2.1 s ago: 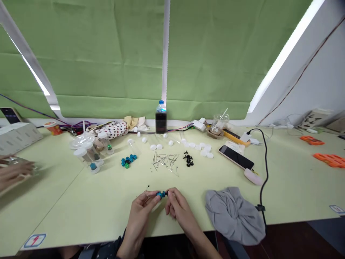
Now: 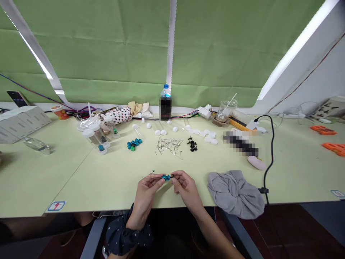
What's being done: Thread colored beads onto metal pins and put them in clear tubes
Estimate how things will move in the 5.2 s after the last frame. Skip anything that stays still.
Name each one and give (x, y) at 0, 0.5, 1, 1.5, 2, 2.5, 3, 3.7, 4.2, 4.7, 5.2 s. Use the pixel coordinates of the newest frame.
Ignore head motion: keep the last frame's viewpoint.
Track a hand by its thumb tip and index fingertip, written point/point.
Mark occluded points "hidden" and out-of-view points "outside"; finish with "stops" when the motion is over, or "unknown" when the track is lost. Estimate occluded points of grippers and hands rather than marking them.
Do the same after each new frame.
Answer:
right hand: (174, 178)/(172, 176) (175, 177)/(173, 181) (176, 176)/(174, 186) (178, 175)/(173, 175) (174, 179)/(171, 177) (176, 177)/(174, 184) (177, 177)/(171, 185) (173, 182)/(172, 175) (174, 179)/(174, 180) (176, 177)/(173, 178) (173, 180)/(172, 177)

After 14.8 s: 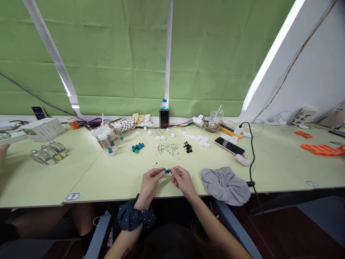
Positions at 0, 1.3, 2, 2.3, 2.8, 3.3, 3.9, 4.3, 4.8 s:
blue bead on a metal pin with black end cap: (167, 171) (164, 154) (165, 141) stops
left hand: (165, 173)/(164, 169) (162, 155)/(161, 153) (163, 142)/(163, 140) (164, 141)/(164, 140) (162, 143)/(162, 141) stops
right hand: (172, 169)/(171, 173) (167, 149)/(168, 158) (167, 136)/(169, 144) (168, 135)/(167, 140) (167, 144)/(167, 140) stops

